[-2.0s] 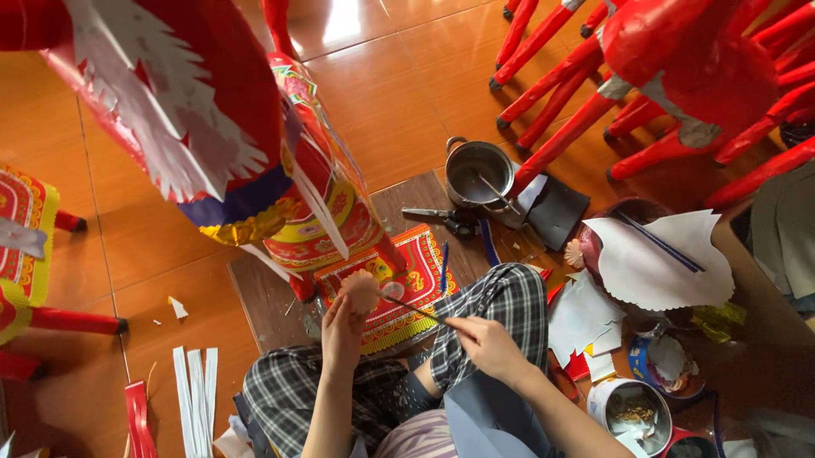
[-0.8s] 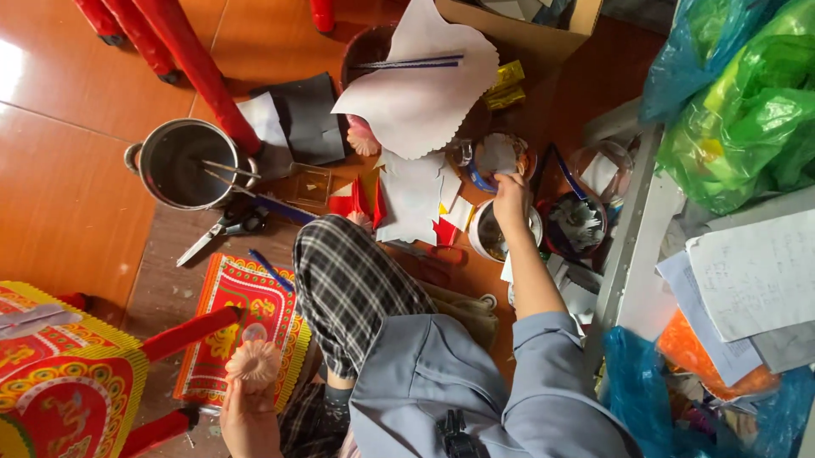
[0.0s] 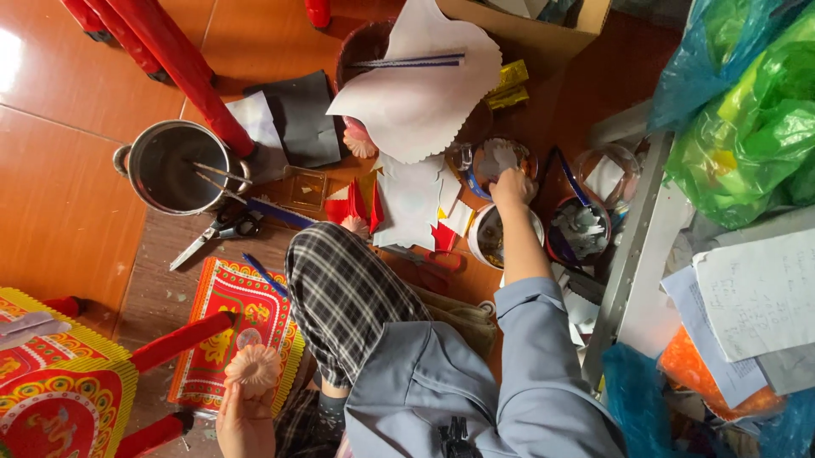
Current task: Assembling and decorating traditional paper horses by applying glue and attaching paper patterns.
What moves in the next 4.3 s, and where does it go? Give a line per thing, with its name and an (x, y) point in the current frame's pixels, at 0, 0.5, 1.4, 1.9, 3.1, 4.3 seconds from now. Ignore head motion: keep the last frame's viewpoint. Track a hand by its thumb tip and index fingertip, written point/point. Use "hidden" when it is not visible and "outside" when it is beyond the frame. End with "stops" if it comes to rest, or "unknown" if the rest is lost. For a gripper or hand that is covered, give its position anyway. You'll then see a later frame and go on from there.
peach paper flower: (253, 369) (257, 374) (252, 410) (264, 425) (332, 348) (327, 378)
light purple paper flower: hidden hidden (335, 287) (324, 307) (328, 310) (314, 300)
bright purple paper flower: hidden hidden (334, 288) (323, 308) (327, 311) (313, 353)
left hand: (237, 384)/(241, 371) (240, 388)/(246, 372) (239, 424)/(249, 398) (250, 435)/(265, 402) (310, 365)/(326, 351) (317, 379)/(338, 361)
right hand: (491, 183)/(502, 183) (494, 188)/(498, 180) (347, 296)/(338, 285) (333, 317)/(336, 315) (342, 324)/(341, 326) (327, 303)/(318, 303)

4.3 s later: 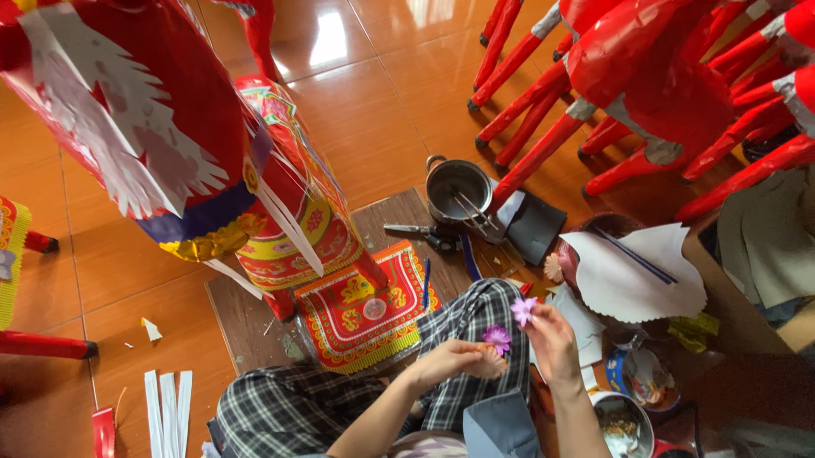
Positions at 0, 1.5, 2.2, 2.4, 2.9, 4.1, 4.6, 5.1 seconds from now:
peach paper flower: (486, 363) (378, 316) (383, 317) (381, 320) (380, 320) (358, 312) (343, 319) (347, 297)
thin glue stick with white tip: (472, 214) (472, 214) (472, 214) (472, 214) (472, 214) (436, 214) (439, 208) (424, 260)
light purple paper flower: (523, 310) (377, 332) (380, 322) (378, 324) (376, 321) (359, 313) (343, 320) hidden
bright purple paper flower: (497, 338) (476, 334) stops
left hand: (484, 356)/(501, 360) (369, 319)/(380, 307) (383, 318)/(387, 316) (391, 323)/(388, 316) (384, 326)/(377, 312) (345, 315)/(347, 314) (334, 321)/(335, 326) (332, 299)/(335, 302)
right hand: (529, 320)/(524, 315) (382, 329)/(382, 329) (386, 323)/(389, 301) (388, 323)/(387, 305) (387, 322)/(390, 321) (439, 243)/(438, 236) (446, 242)/(437, 239) (444, 284)/(435, 275)

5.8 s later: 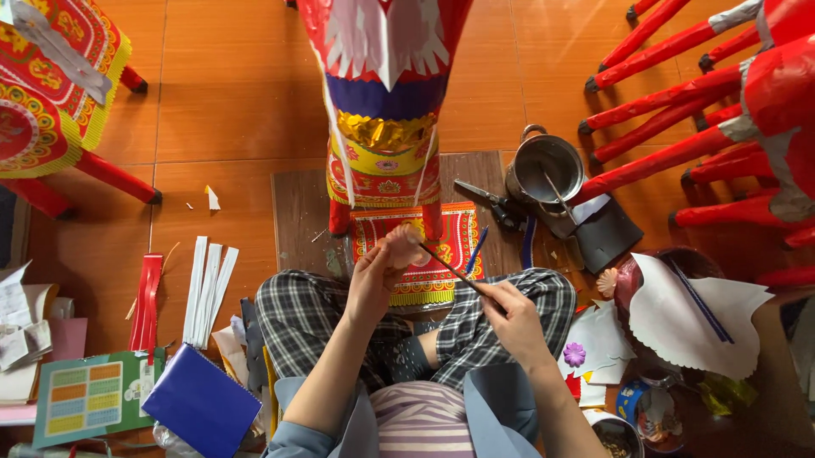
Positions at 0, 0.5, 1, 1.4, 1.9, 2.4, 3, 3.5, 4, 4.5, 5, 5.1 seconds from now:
peach paper flower: (406, 247) (418, 252) (427, 266) (408, 262) (374, 31) outside outside outside outside outside outside outside
thin glue stick with white tip: (452, 270) (546, 193) stops
light purple paper flower: hidden hidden hidden (407, 271) (374, 52) outside outside outside outside outside outside outside
left hand: (385, 241)/(397, 243) (400, 241)/(414, 244) (407, 256)/(430, 249) (415, 276)/(408, 262) (338, 100)/(278, 45) outside outside outside outside outside outside outside
right hand: (477, 303)/(468, 289) (569, 229)/(568, 225) (447, 273)/(442, 280) (421, 277)/(426, 270) outside/(451, 21) outside outside outside outside outside outside outside

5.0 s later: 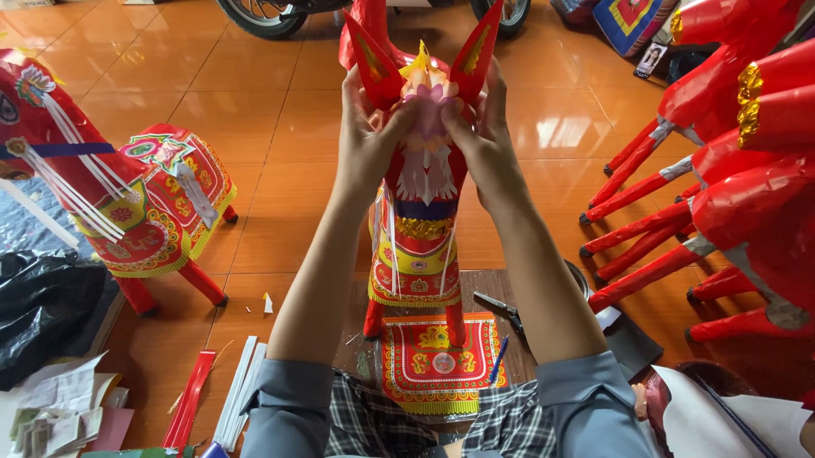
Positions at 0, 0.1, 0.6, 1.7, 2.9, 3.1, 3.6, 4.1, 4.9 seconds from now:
peach paper flower: (429, 107) (428, 109) (455, 114) hidden hidden hidden hidden hidden hidden
light purple paper flower: (430, 108) (428, 110) (456, 120) hidden hidden hidden hidden hidden hidden
decorated red paper horse with white blaze: (418, 225) (418, 225) (422, 227) (255, 168) (240, 188) stops
plain red paper horse: (368, 23) (368, 23) (368, 23) (368, 23) (368, 23) (368, 23) (394, 88) (411, 96) (421, 248)
left hand: (412, 104)/(374, 60) (398, 117)/(362, 69) (374, 331)/(359, 310) (347, 335)/(346, 331) (373, 313)/(367, 315) (373, 314)/(367, 316) (377, 315)/(370, 317) (378, 311)/(372, 315) (382, 365)/(351, 336)
right hand: (445, 104)/(484, 49) (462, 119)/(501, 68) (445, 330)/(452, 298) (305, 243)/(303, 233) (349, 123)/(353, 123) (348, 107)/(355, 112) (332, 92)/(340, 92) (359, 122)/(364, 114) (347, 303)/(360, 301)

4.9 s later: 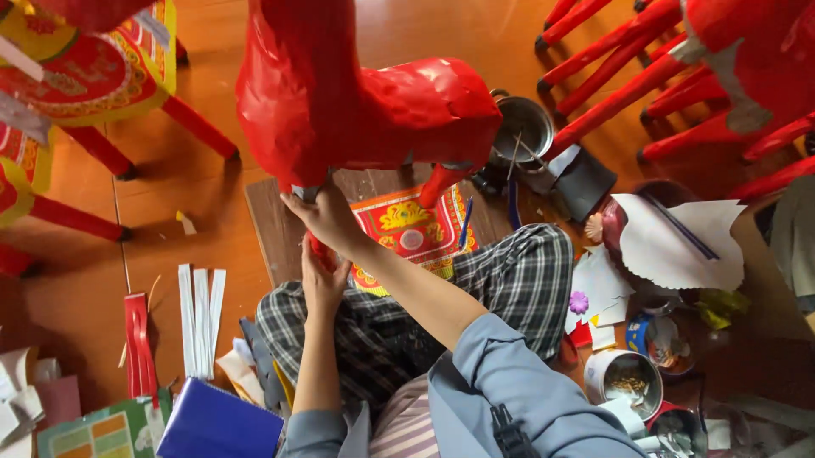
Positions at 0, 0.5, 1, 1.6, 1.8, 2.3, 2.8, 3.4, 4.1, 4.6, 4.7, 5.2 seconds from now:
thin glue stick with white tip: (514, 155) (514, 155) (519, 153) (493, 158) (502, 164) (376, 105) (344, 89) (371, 211) (478, 176) (419, 201) (459, 183) (523, 149)
plain red paper horse: (363, 108) (376, 136) (369, 143) (378, 135) (381, 137) (368, 128) (369, 137) (382, 135) (372, 125) stops
left hand: (350, 257)/(305, 235) (350, 259)/(327, 253) (340, 269)/(330, 259) (344, 260)/(325, 257) (345, 261)/(327, 256) (344, 256)/(327, 251) (345, 258)/(327, 253) (352, 259)/(332, 253) (349, 253)/(328, 249) (350, 254)/(330, 248) (350, 254)/(330, 248) (354, 258)/(318, 237)
right hand: (287, 201)/(303, 193) (443, 262)/(443, 251) (505, 162)/(517, 159) (505, 184)/(501, 173) (514, 179)/(504, 178) (441, 190)/(429, 163) (414, 174)/(409, 148) (415, 239)/(404, 236) (471, 216)/(468, 218) (407, 233)/(405, 229) (462, 217)/(455, 221) (526, 183)/(523, 174)

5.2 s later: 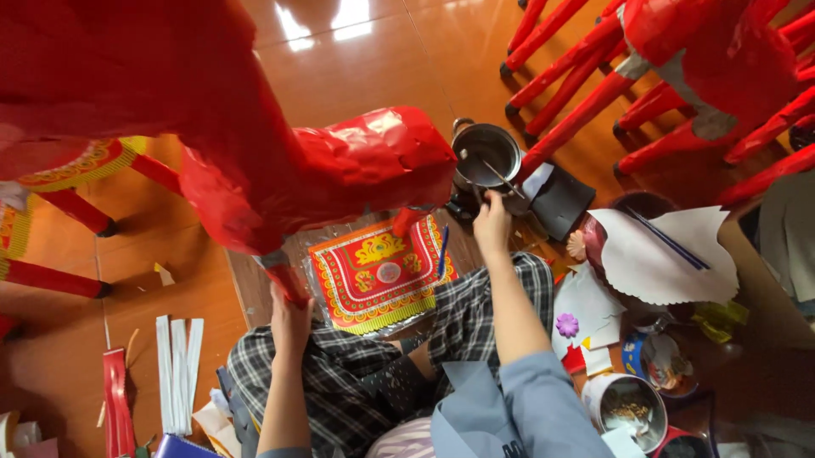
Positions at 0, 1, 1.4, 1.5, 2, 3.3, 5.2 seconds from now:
thin glue stick with white tip: (485, 172) (502, 285) (384, 264) (380, 266) (372, 255) (489, 191) hidden
left hand: (315, 296)/(275, 279) (372, 316)/(364, 294) (369, 323)/(358, 303) (370, 323)/(358, 304) (369, 324)/(358, 305) (233, 418)/(238, 411) unknown
right hand: (484, 207)/(480, 198) (498, 270)/(488, 263) (407, 282)/(397, 271) (405, 290)/(395, 278) (400, 284)/(388, 268) (496, 207)/(495, 190) unknown

